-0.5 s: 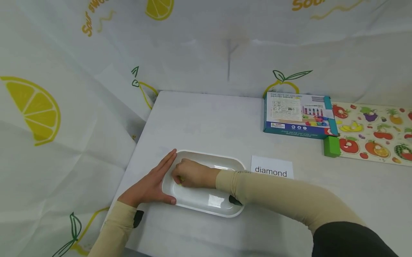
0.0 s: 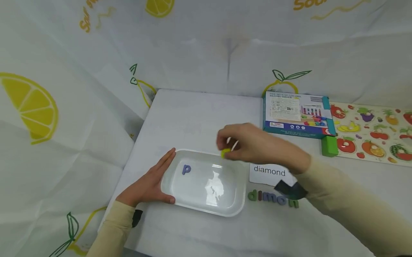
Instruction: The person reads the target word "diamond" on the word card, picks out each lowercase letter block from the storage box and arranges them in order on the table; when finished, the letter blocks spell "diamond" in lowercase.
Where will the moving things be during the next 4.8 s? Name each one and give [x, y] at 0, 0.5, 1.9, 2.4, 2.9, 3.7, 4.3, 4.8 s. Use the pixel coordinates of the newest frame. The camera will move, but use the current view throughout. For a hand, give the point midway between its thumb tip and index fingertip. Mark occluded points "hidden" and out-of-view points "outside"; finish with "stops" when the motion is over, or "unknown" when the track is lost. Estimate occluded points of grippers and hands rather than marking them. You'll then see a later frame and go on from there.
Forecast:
yellow letter a block: [225, 153] [287, 170] [267, 196] stops
purple letter m block: [269, 198] [269, 198] [269, 198] [269, 198] [269, 198] [278, 199] stops
blue-purple letter o block: [281, 201] [281, 201] [281, 201] [281, 201] [281, 201] [281, 201] [290, 201] [289, 201]
right hand: [227, 158] [288, 169] [270, 194] [268, 193] [269, 199] [283, 199] [288, 202] [281, 202]

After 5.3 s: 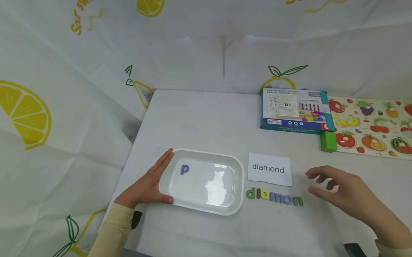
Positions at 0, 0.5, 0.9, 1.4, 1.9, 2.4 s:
purple letter d block: [185, 169] [185, 169] [185, 169] [184, 170] [182, 178] [213, 182]
right hand: [311, 186] [273, 190] [203, 192] [187, 178] [186, 181] [214, 186]

